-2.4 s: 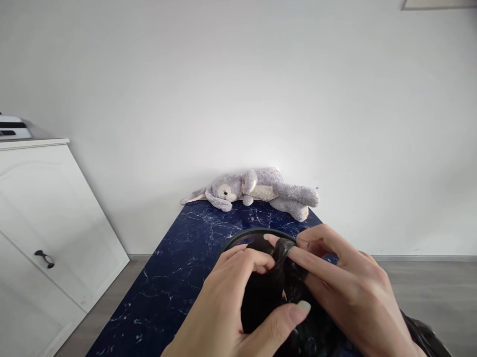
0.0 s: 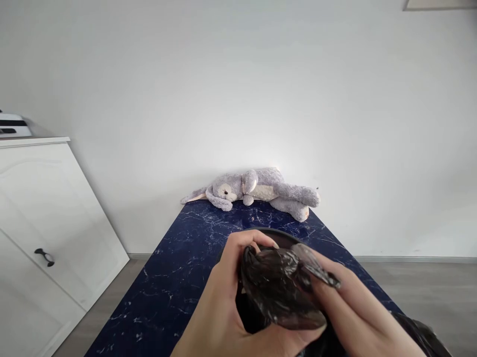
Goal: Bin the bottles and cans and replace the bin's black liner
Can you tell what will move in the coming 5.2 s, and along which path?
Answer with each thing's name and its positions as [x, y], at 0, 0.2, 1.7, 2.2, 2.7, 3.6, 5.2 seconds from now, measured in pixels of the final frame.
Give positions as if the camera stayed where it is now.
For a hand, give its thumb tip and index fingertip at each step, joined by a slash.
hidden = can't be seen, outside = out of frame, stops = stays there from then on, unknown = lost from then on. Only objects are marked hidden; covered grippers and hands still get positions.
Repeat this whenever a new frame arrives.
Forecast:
filled black trash bag: [283, 297] [277, 316] hidden [272, 311] [285, 321] [301, 323] [280, 322]
left hand: [305, 308]/[280, 262] [300, 300]/[289, 288] unknown
right hand: [303, 271]/[281, 263] [272, 297]/[259, 301] unknown

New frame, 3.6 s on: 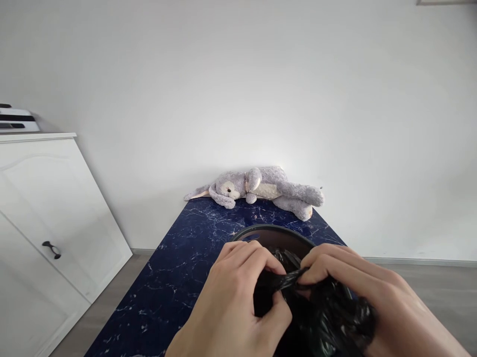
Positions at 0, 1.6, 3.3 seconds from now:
filled black trash bag: [309, 317] [286, 314] [275, 298]
left hand: [272, 290]/[283, 287] [289, 261]/[295, 277] [235, 216]/[230, 231]
right hand: [315, 294]/[308, 298] [327, 284]/[304, 291] unknown

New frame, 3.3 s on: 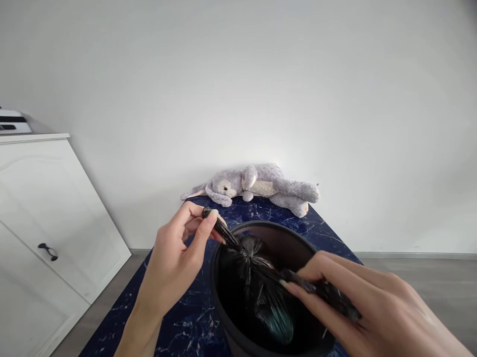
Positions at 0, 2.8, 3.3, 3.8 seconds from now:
filled black trash bag: [261, 293] [331, 252] stops
empty black bin liner: [380, 335] [380, 335] [380, 335] [378, 345]
brown plastic bin with dark rim: [272, 302] [248, 275] stops
left hand: [222, 213]/[218, 228] [207, 244]/[222, 218] [209, 242]/[223, 219] [212, 236]/[224, 218]

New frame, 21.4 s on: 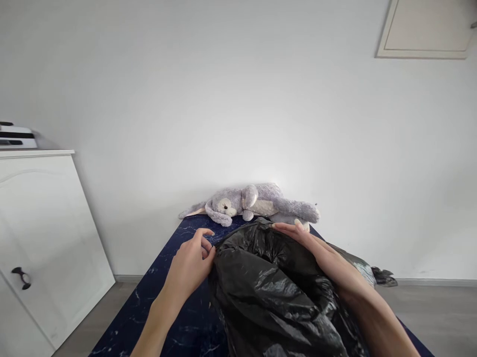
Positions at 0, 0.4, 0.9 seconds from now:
empty black bin liner: [279, 293] [281, 292] [266, 284]
left hand: [215, 247]/[214, 237] [214, 247]/[212, 240] [245, 334]/[230, 222]
right hand: [296, 225]/[278, 225] [296, 221]/[277, 228] [263, 353]/[248, 257]

